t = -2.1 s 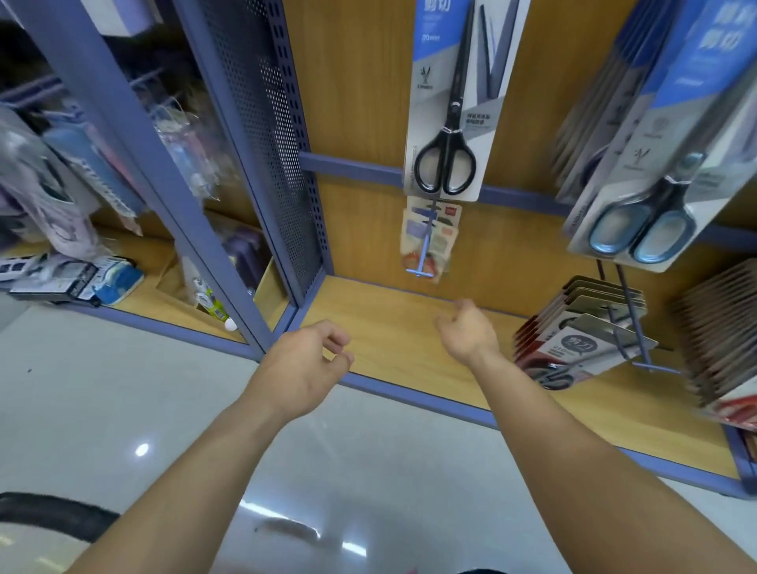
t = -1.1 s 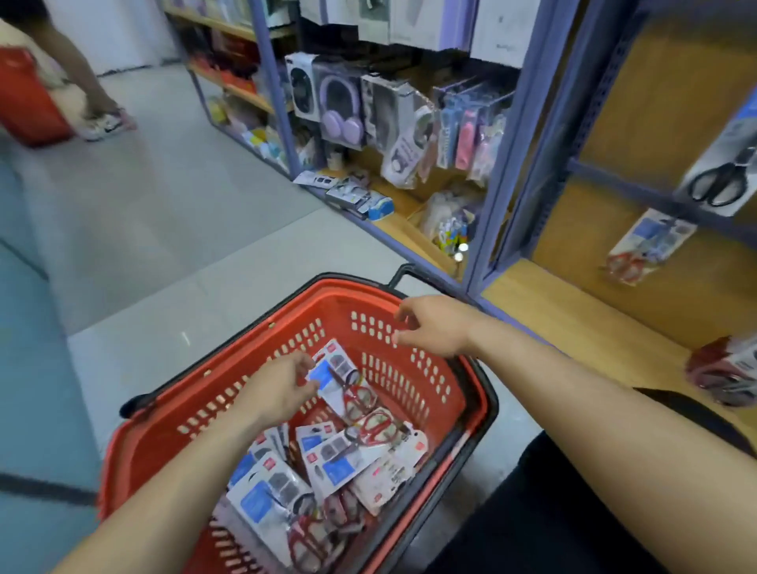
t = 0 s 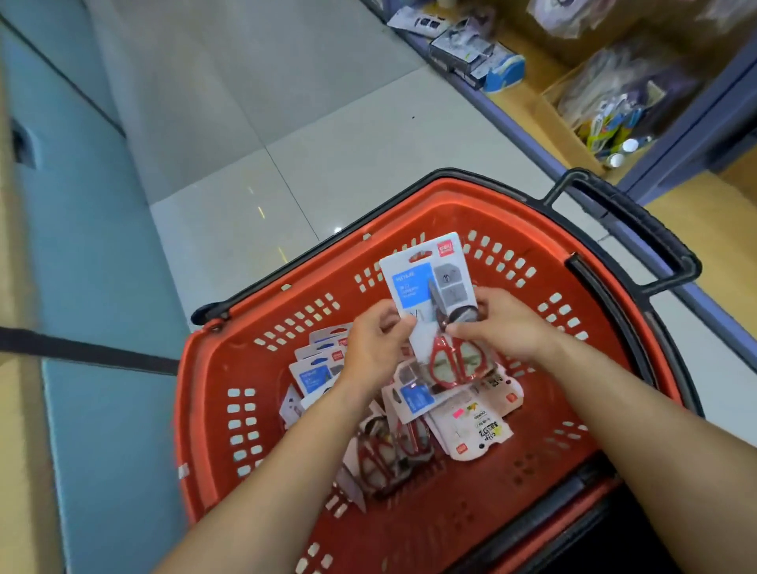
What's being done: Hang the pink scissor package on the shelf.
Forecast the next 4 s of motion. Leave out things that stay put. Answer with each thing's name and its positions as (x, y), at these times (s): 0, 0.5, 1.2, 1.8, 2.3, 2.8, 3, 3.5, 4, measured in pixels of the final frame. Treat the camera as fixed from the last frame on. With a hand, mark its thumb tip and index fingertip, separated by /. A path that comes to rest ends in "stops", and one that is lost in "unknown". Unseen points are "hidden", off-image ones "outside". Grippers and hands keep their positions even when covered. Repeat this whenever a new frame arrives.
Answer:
red-handled scissors package: (435, 310) (467, 329) (467, 330) (474, 330) (476, 338) (500, 321) (521, 312) (515, 299) (556, 310)
red-handled scissors package: (373, 450) (362, 430) (367, 431) (377, 430) (408, 373) (460, 335) (475, 322) (457, 280) (520, 297)
left hand: (410, 314)/(417, 312) (338, 390)/(292, 381) (359, 395)/(333, 379) (380, 395)/(368, 382) (381, 302)/(374, 280) (426, 223)/(441, 245) (442, 252)/(450, 245) (459, 286)/(410, 233) (511, 264)/(459, 204)
right hand: (450, 334)/(446, 315) (473, 345)/(463, 328) (473, 345)/(466, 323) (479, 343)/(470, 322) (479, 347)/(460, 315) (496, 295)/(490, 273) (508, 283)/(495, 280) (510, 276)/(515, 241) (552, 286)/(552, 277)

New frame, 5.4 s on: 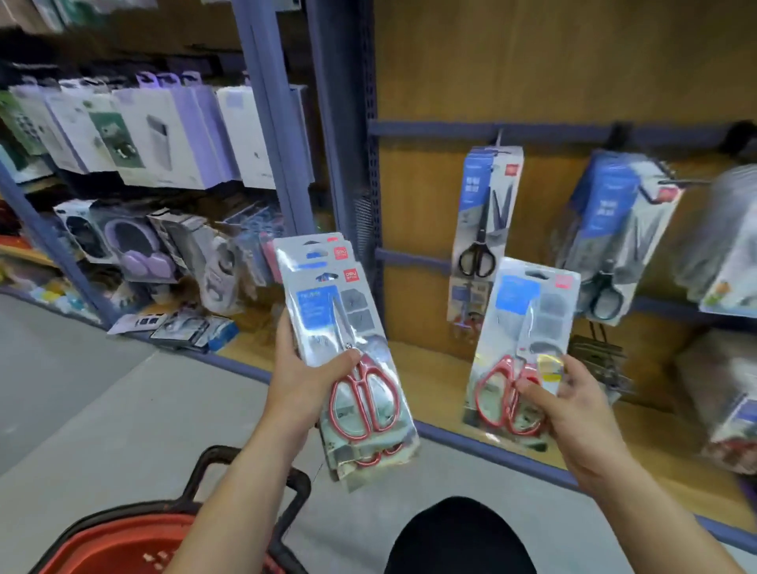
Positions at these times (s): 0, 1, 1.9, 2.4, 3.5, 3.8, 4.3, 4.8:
red-handled scissors package: (520, 353) (450, 337) (454, 300) (454, 300) (454, 300) (454, 300) hidden hidden
red-handled scissors package: (349, 361) (394, 367) (403, 370) (407, 373) (465, 372) (463, 359) (458, 309) (458, 309)
red-handled scissors package: (322, 270) (383, 311) (391, 309) (423, 439) (393, 391) (395, 391) (401, 391) (411, 383)
left hand: (358, 354)/(320, 305) (397, 375)/(371, 342) (409, 383)/(382, 346) (413, 376)/(388, 349) (390, 376)/(367, 348) (393, 373)/(369, 346) (402, 376)/(376, 348) (407, 369)/(383, 346)
right hand: (515, 385)/(523, 357) (466, 397)/(470, 369) (466, 361)/(468, 352) (423, 398)/(427, 379) (478, 401)/(478, 396) (475, 379)/(476, 378) (470, 375)/(466, 366) (420, 406)/(426, 395)

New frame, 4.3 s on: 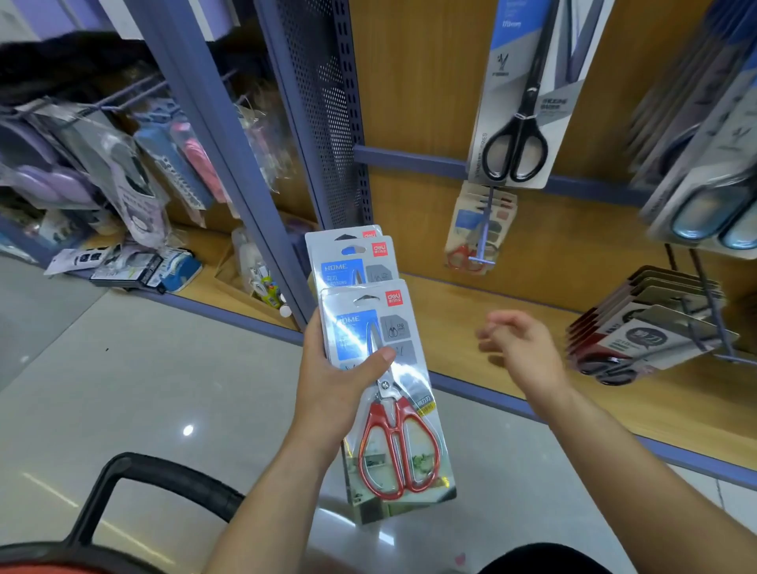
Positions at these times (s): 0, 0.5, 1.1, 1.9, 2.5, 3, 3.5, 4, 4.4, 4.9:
red-handled scissors package: (384, 396) (401, 385) (480, 371) (485, 286) (501, 238) (501, 238) (501, 238) (501, 238) (501, 238) hidden
red-handled scissors package: (355, 265) (361, 261) (352, 385) (379, 390) (417, 388) (454, 371) (504, 371) (488, 323) (493, 288) (486, 229)
red-handled scissors package: hidden hidden (323, 261) (357, 267) (400, 259) (389, 323) (372, 345) (386, 337) (393, 341) (410, 343)
red-handled scissors package: hidden hidden hidden hidden hidden (367, 241) (314, 258) (333, 252) (341, 252) (358, 248)
left hand: (391, 349)/(351, 304) (399, 339)/(360, 301) (357, 337)/(319, 303) (387, 342)/(352, 306) (427, 346)/(389, 304) (416, 343)/(381, 299) (378, 351)/(339, 307) (389, 345)/(351, 304) (396, 350)/(359, 306) (416, 349)/(377, 299)
right hand: (491, 330)/(485, 317) (419, 393)/(428, 375) (489, 382)/(495, 372) (492, 290)/(501, 293) (429, 389)/(446, 354) (474, 357)/(479, 367) (523, 364)/(514, 361) (512, 319)/(504, 320) (509, 282)/(510, 289) (508, 317)/(509, 318)

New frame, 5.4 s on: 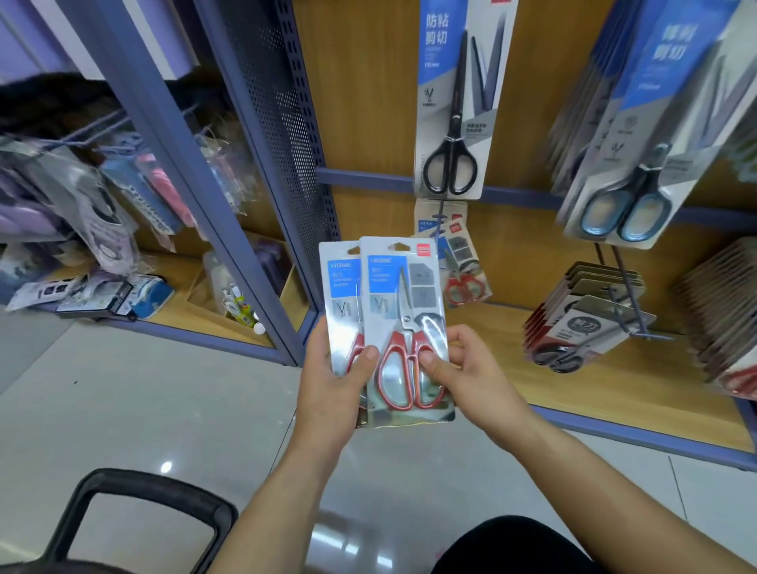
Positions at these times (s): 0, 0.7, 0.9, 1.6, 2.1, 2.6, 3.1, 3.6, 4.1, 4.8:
red-handled scissors package: (405, 331) (448, 325) (450, 318) (426, 248) (426, 248) hidden hidden hidden hidden hidden
red-handled scissors package: (342, 320) (350, 338) (354, 338) (381, 338) (437, 346) (448, 290) (430, 269) stops
left hand: (374, 347)/(353, 307) (350, 347)/(327, 311) (354, 347)/(329, 308) (377, 356)/(353, 321) (359, 362)/(343, 335) (370, 345)/(362, 322) (346, 357)/(332, 324) outside outside outside
right hand: (421, 352)/(428, 345) (468, 345)/(472, 336) (465, 332)/(473, 330) (400, 349)/(404, 343) (448, 369)/(454, 348) (450, 301)/(468, 297) (435, 349)/(445, 332) outside outside outside

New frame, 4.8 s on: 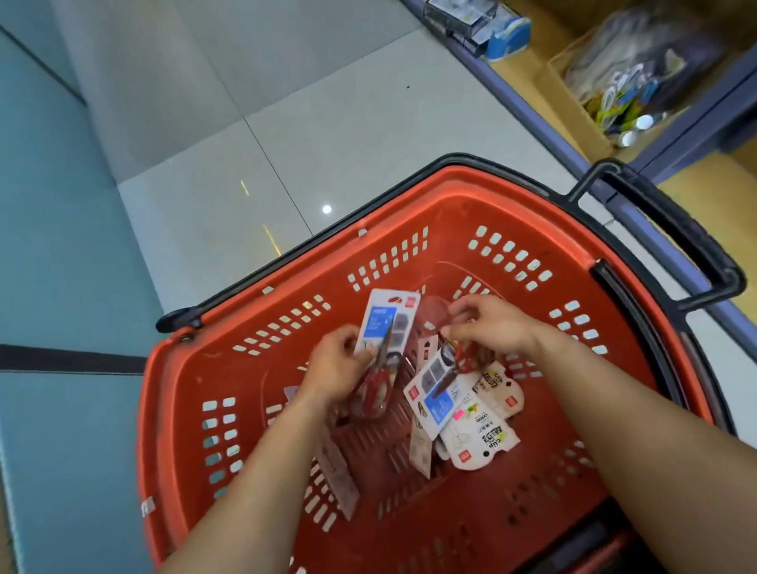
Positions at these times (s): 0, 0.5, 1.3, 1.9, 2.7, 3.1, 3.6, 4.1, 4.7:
red-handled scissors package: (382, 352) (454, 306) (489, 319) (504, 291) (701, 272) (705, 281) (719, 275) (682, 279) (725, 282)
red-handled scissors package: hidden (381, 419) (391, 438) (309, 439) (390, 318) (438, 306) (432, 257) (439, 247) (437, 219)
red-handled scissors package: (444, 381) (444, 381) (419, 365) (406, 354) (449, 217) (468, 203) (494, 213) (500, 200) (505, 254)
left hand: (375, 346)/(375, 337) (416, 340)/(405, 336) (404, 393)/(391, 380) (375, 369)/(364, 355) (363, 269)/(375, 251) (376, 196)/(440, 215) (415, 224)/(373, 204) (431, 225)/(386, 208) (417, 184)/(404, 156)
right hand: (438, 333)/(445, 315) (458, 308)/(448, 292) (487, 311)/(480, 298) (494, 268)/(485, 262) (632, 212)/(634, 184) (631, 222)/(639, 205) (635, 217)/(650, 198) (622, 227)/(623, 207) (639, 227)/(612, 214)

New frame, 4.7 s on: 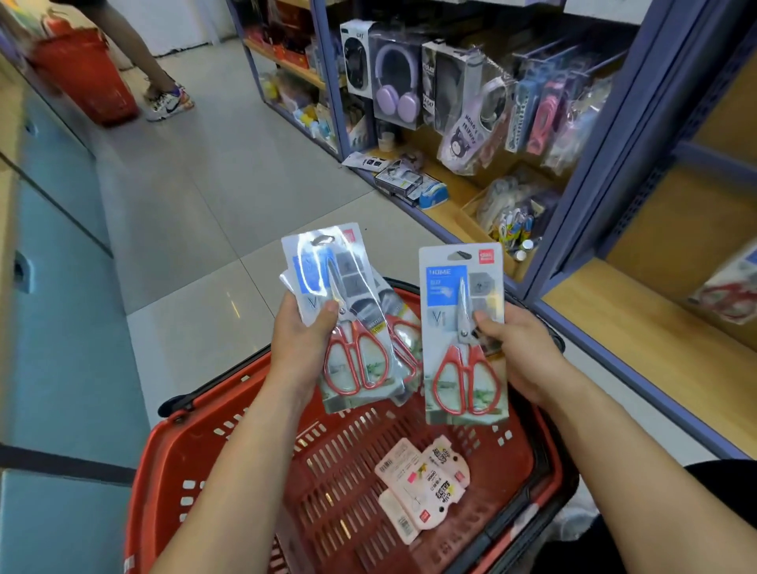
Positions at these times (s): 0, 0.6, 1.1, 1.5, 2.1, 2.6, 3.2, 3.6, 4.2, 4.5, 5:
red-handled scissors package: (464, 334) (484, 320) outside outside outside outside outside outside hidden hidden hidden
red-handled scissors package: (343, 317) (428, 299) (699, 226) (753, 262) outside outside outside outside outside outside outside
red-handled scissors package: (400, 337) (382, 264) (560, 185) (618, 230) (647, 242) (667, 248) (688, 316) (675, 305) (678, 309) (689, 311) (738, 346)
left hand: (335, 299)/(329, 284) (421, 295)/(430, 274) (595, 219)/(592, 195) (638, 263)/(633, 251) (663, 270)/(660, 262) (690, 276)/(679, 264) (696, 280)/(693, 270) (683, 271)/(679, 266) (688, 279)/(683, 273) (695, 284)/(697, 276) (730, 310)/(719, 301)
right hand: (474, 314)/(456, 307) (487, 298)/(478, 289) outside outside outside outside outside outside outside outside outside

